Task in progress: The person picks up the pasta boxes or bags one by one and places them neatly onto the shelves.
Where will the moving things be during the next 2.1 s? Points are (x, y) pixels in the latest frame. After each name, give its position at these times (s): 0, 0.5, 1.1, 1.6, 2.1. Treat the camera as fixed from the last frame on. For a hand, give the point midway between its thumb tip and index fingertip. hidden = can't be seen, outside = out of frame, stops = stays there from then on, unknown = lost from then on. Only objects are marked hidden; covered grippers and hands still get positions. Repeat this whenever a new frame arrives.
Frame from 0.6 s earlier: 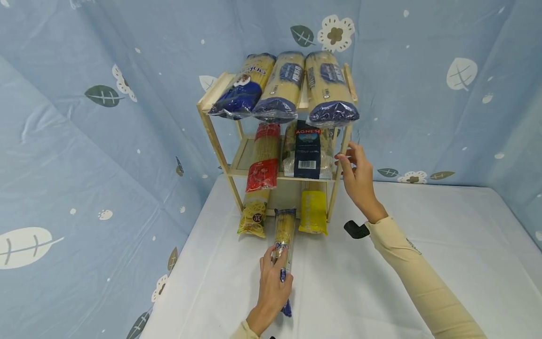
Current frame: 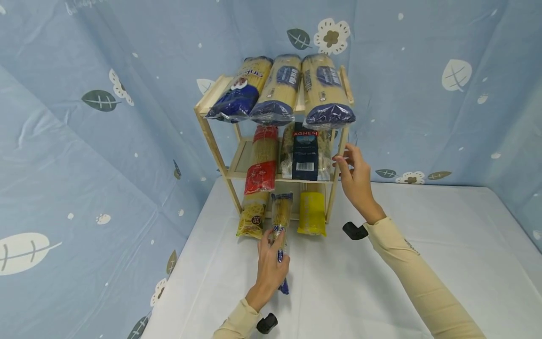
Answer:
narrow blue-ended spaghetti bag: (280, 238) (280, 221) (281, 199) (284, 193) hidden
left hand: (283, 244) (283, 227) (285, 205) (287, 199) unknown

